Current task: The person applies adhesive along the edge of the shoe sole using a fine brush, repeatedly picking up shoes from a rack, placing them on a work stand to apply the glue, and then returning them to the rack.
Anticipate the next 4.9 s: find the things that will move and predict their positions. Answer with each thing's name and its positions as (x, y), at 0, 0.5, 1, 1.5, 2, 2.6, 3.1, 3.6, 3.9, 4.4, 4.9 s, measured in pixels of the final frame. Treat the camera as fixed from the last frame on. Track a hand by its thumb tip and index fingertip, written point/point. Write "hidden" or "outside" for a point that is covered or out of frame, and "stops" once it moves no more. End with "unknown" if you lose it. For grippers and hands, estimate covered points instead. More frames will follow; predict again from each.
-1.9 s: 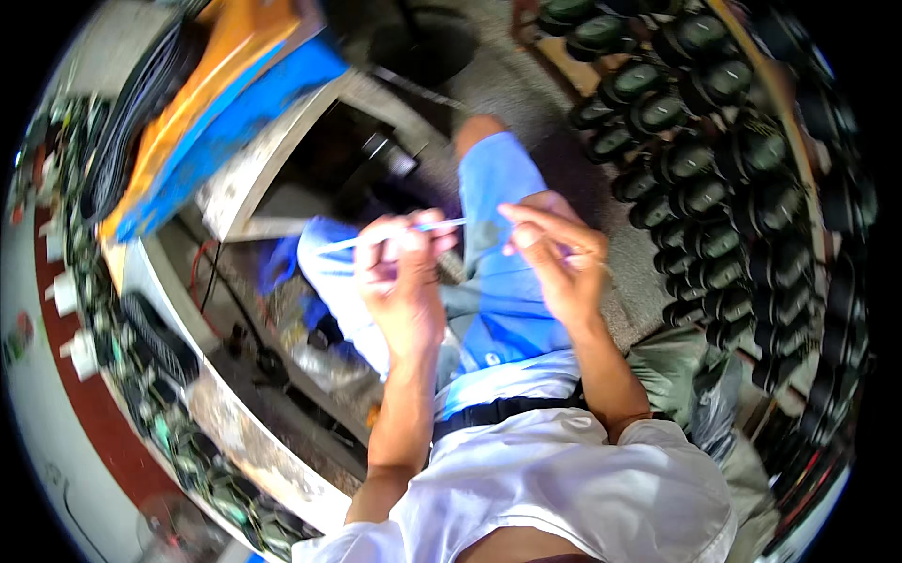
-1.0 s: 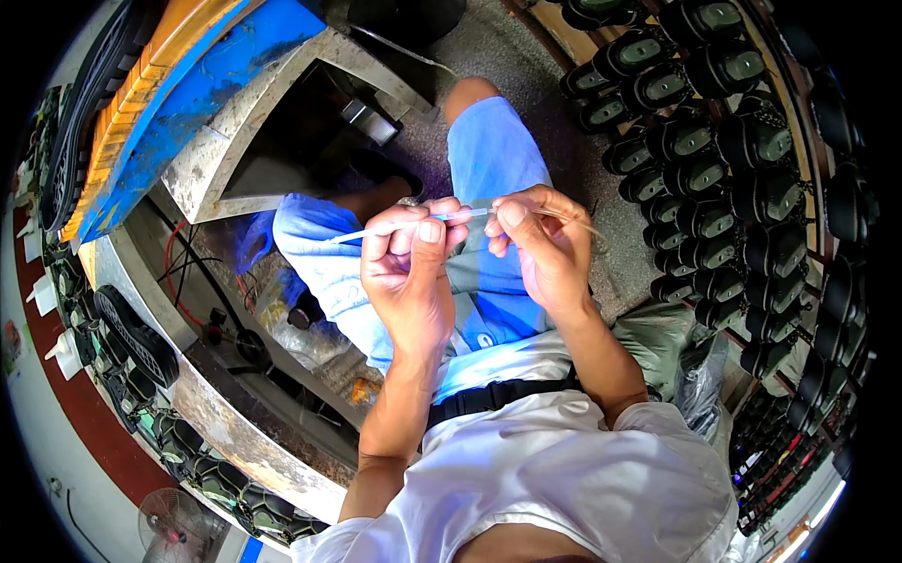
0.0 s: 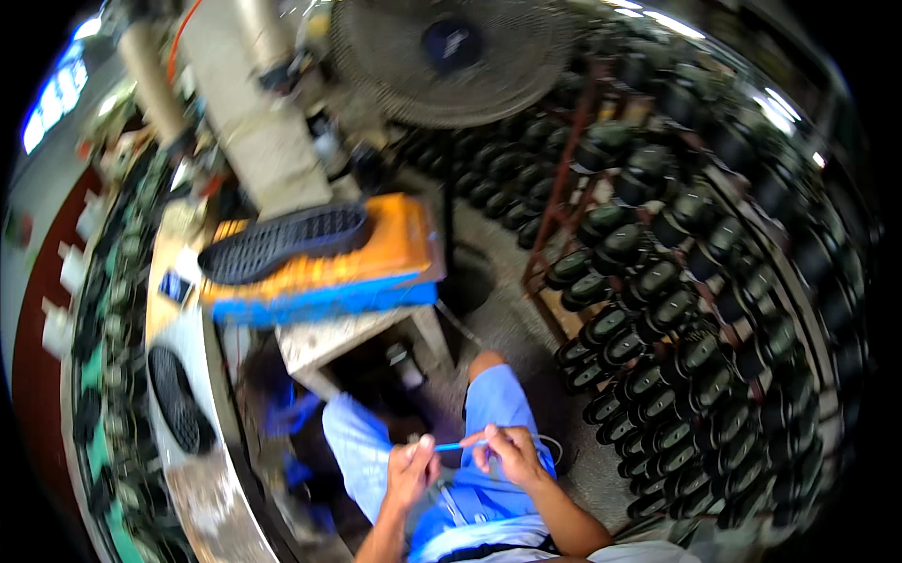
thin blue applicator pen with tube: (448, 448) hidden hidden hidden (621, 365) (388, 180) hidden hidden hidden hidden hidden
black shoe upper on green last: hidden hidden hidden (729, 560) (529, 439) (261, 219) (284, 220) (275, 225) (279, 222) (276, 222) (284, 222)
black rubber sole: (285, 242) (285, 242) (285, 242) (285, 242) (285, 242) (319, 235) (309, 257) (297, 257) stops
left hand: (425, 433)/(429, 466) (308, 376)/(287, 371) (375, 392)/(370, 393) (458, 417)/(458, 407) (453, 458)/(440, 367) (221, 289)/(180, 229) (248, 281)/(215, 223) (215, 273)/(211, 231) (220, 272)/(216, 223) (220, 270)/(213, 230) (220, 271)/(214, 231)

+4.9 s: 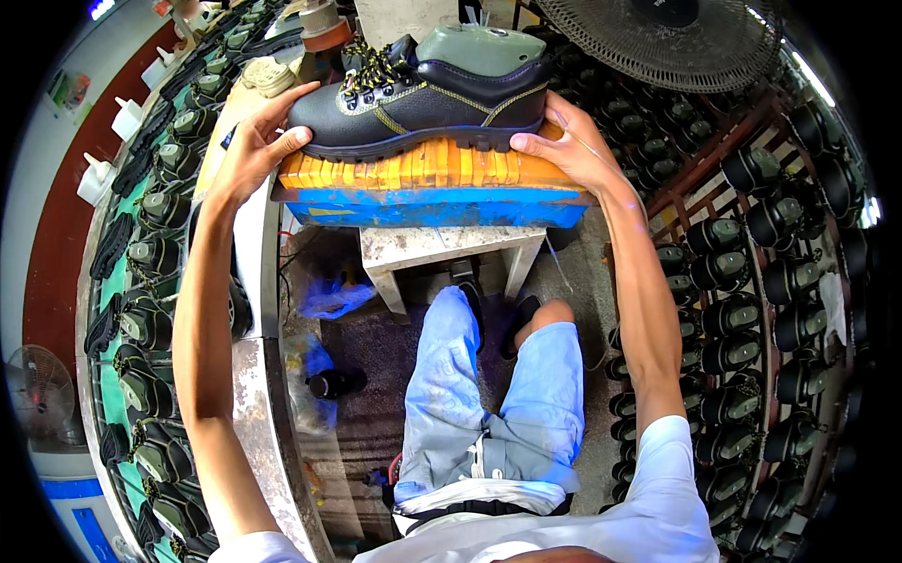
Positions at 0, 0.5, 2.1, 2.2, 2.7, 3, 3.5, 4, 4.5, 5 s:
thin blue applicator pen with tube: hidden hidden (608, 276) (594, 286) (438, 218) (458, 166) (550, 224) (469, 212) (526, 170) (659, 208)
black shoe upper on green last: (423, 99) (426, 99) (509, 133) (483, 151) (374, 205) (394, 164) (472, 126) (396, 149) (436, 119) (472, 105)
black rubber sole: (420, 142) (420, 143) (499, 178) (476, 196) (372, 222) (394, 176) (464, 171) (414, 184) (441, 154) (473, 157)
orange and blue rotating work stand: (430, 183) (430, 183) (486, 208) (478, 218) (417, 208) (426, 183) (465, 188) (436, 191) (452, 176) (483, 174)
left hand: (314, 134)/(316, 86) (310, 133)/(313, 90) (581, 295)/(591, 264) (543, 307)/(548, 281) (299, 244)/(297, 224) (354, 206)/(281, 181) (355, 166)/(321, 139) (305, 230)/(313, 211) (294, 189)/(302, 172) (286, 158)/(293, 142)
right hand: (509, 138)/(511, 97) (517, 123)/(517, 93) (592, 261)/(570, 237) (594, 266)/(554, 246) (441, 210)/(411, 196) (474, 173)/(444, 157) (546, 209)/(520, 190) (460, 204)/(434, 188) (525, 175)/(509, 152) (649, 200)/(629, 180)

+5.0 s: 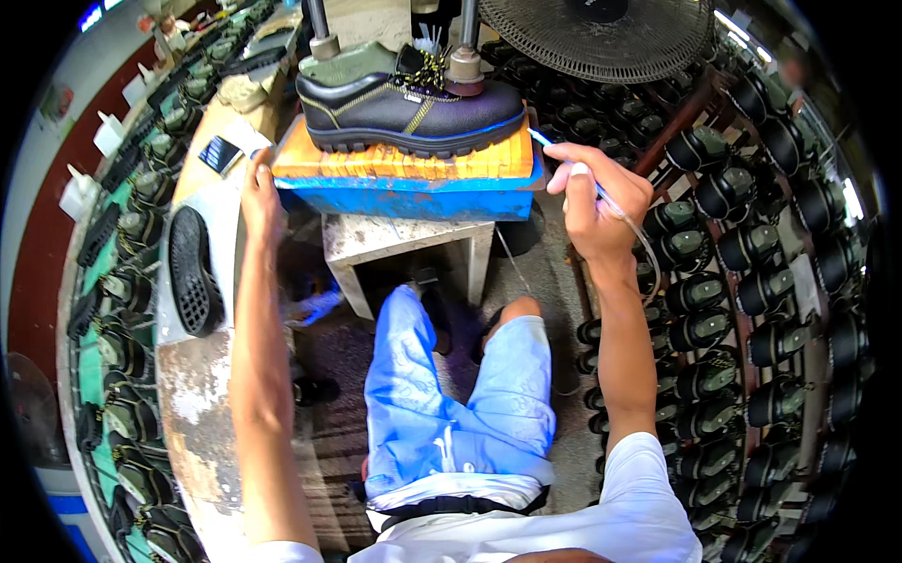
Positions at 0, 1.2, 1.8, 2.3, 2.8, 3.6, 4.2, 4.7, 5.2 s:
thin blue applicator pen with tube: (581, 172) (525, 92) (801, 462) hidden hidden (606, 371) (510, 349) (203, 274) (403, 280)
black shoe upper on green last: (409, 101) (441, 55) hidden hidden hidden hidden hidden hidden hidden
black rubber sole: (411, 144) (456, 121) (736, 383) (736, 383) (445, 120) (333, 289) (174, 273) (165, 368) (184, 305)
black rubber sole: (194, 270) (194, 270) (194, 270) (194, 270) (194, 270) (194, 270) (194, 270) (194, 261) (281, 296)
left hand: (261, 165)/(268, 150) (425, 104)/(377, 17) unknown
right hand: (571, 165)/(550, 151) (438, 152)/(490, 89) unknown

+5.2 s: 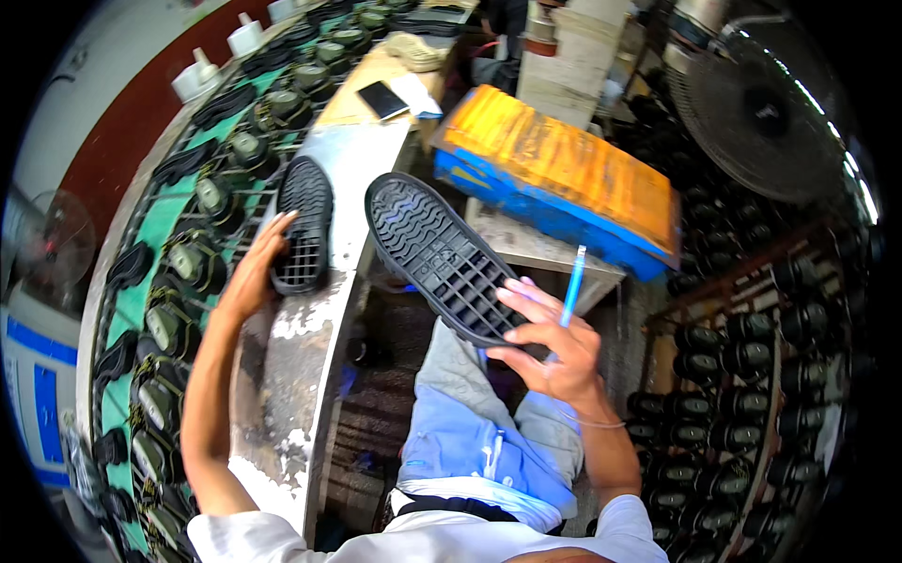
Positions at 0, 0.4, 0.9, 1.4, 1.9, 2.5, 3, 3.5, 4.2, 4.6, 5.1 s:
thin blue applicator pen with tube: (571, 298) (684, 181) (735, 333) outside hidden hidden (792, 334) (659, 176) (660, 159) (664, 163) hidden
black shoe upper on green last: hidden hidden hidden hidden hidden hidden (632, 319) (564, 131) (576, 129) stops
black rubber sole: (302, 225) (337, 227) stops
black rubber sole: (448, 265) (567, 155) (575, 156) (575, 156) (575, 156) (575, 156) (575, 156) (562, 176) (569, 172) (557, 168) (560, 168)
left hand: (277, 271)/(287, 250) (324, 252)/(338, 137) unknown
right hand: (491, 349)/(514, 333) (635, 206)/(646, 192) (704, 317)/(713, 296) (757, 546)/(769, 542) unknown

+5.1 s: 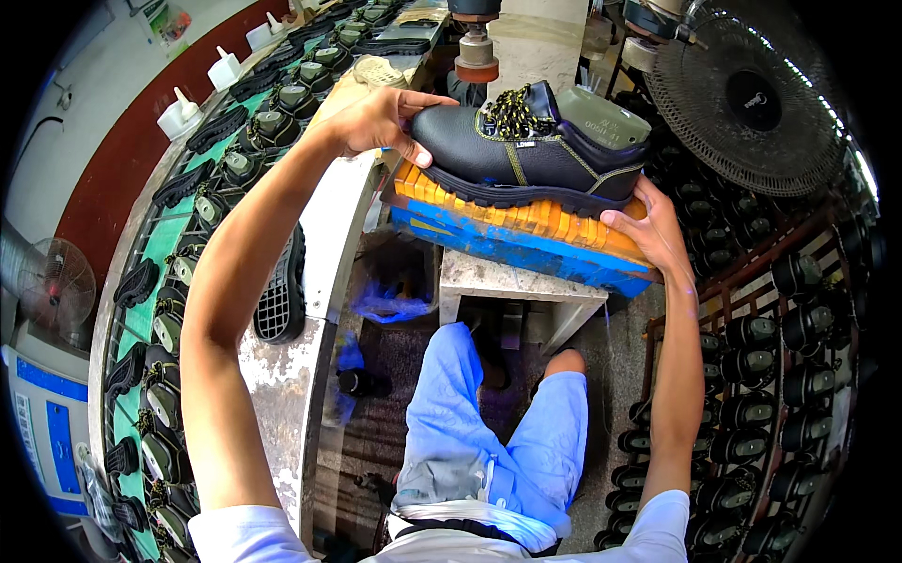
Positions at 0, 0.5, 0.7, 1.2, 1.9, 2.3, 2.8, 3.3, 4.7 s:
thin blue applicator pen with tube: hidden hidden hidden hidden hidden hidden hidden (640, 184) (550, 290)
black shoe upper on green last: (530, 148) (525, 144) (526, 142) (528, 147) (549, 145) (536, 144) (536, 146) (543, 151) (423, 189)
orange and blue rotating work stand: (521, 232) (521, 232) (521, 232) (521, 232) (521, 232) (521, 232) (521, 232) (521, 232) (475, 230)
left hand: (427, 169)/(454, 107) (444, 176)/(453, 110) (445, 170)/(456, 104) (433, 192)/(439, 112) (494, 191)/(467, 112) (468, 124)/(461, 100) (430, 154)/(436, 109) (435, 160)/(440, 108) (432, 288)/(406, 238)
right hand: (600, 216)/(610, 174) (600, 216)/(609, 175) (599, 214)/(607, 174) (600, 214)/(608, 174) (597, 215)/(606, 169) (601, 212)/(608, 175) (595, 215)/(605, 173) (608, 194)/(605, 174) (576, 291)/(566, 282)

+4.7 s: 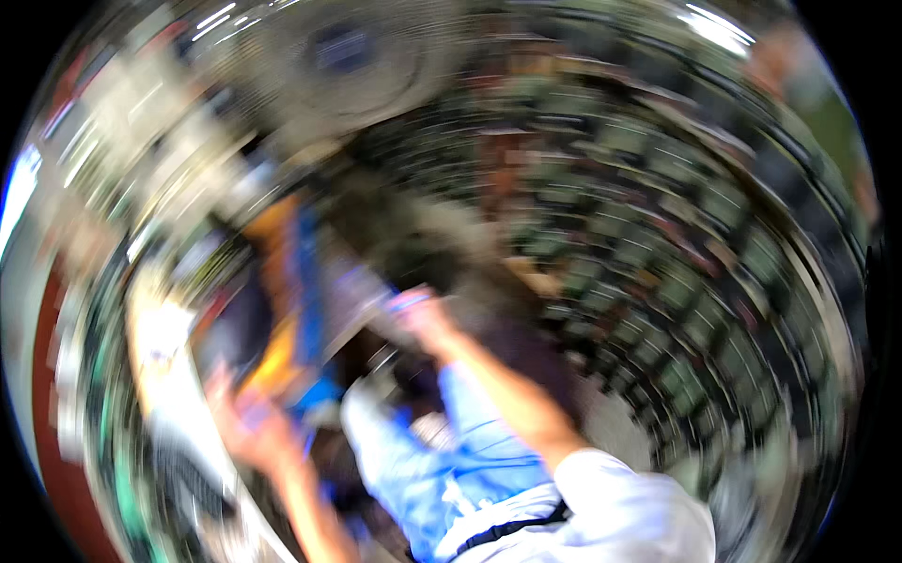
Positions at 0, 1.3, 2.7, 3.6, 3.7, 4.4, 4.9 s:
thin blue applicator pen with tube: (402, 300) (398, 321) (354, 279) (334, 265) (335, 261) (425, 231) (386, 237)
black shoe upper on green last: (225, 303) (317, 255) (304, 233) (302, 213) (302, 213) (325, 200) (310, 196)
black rubber sole: hidden (368, 282) (305, 269) (317, 242) (317, 240) (334, 236) (345, 219)
orange and blue rotating work stand: (289, 303) (377, 302) (331, 281) (329, 270) (328, 270) (343, 267) (366, 255)
left hand: (276, 364)/(237, 342) (389, 353)/(381, 324) (352, 355)/(343, 330) (243, 326)/(241, 310) (240, 325)/(240, 309) (226, 288)/(235, 274) (254, 342)/(241, 329)
right hand: (422, 285)/(411, 284) (391, 314)/(363, 306) (364, 297)/(353, 280) (333, 263)/(316, 254) (336, 259)/(319, 250) (421, 227)/(407, 217) (374, 263)/(355, 244)

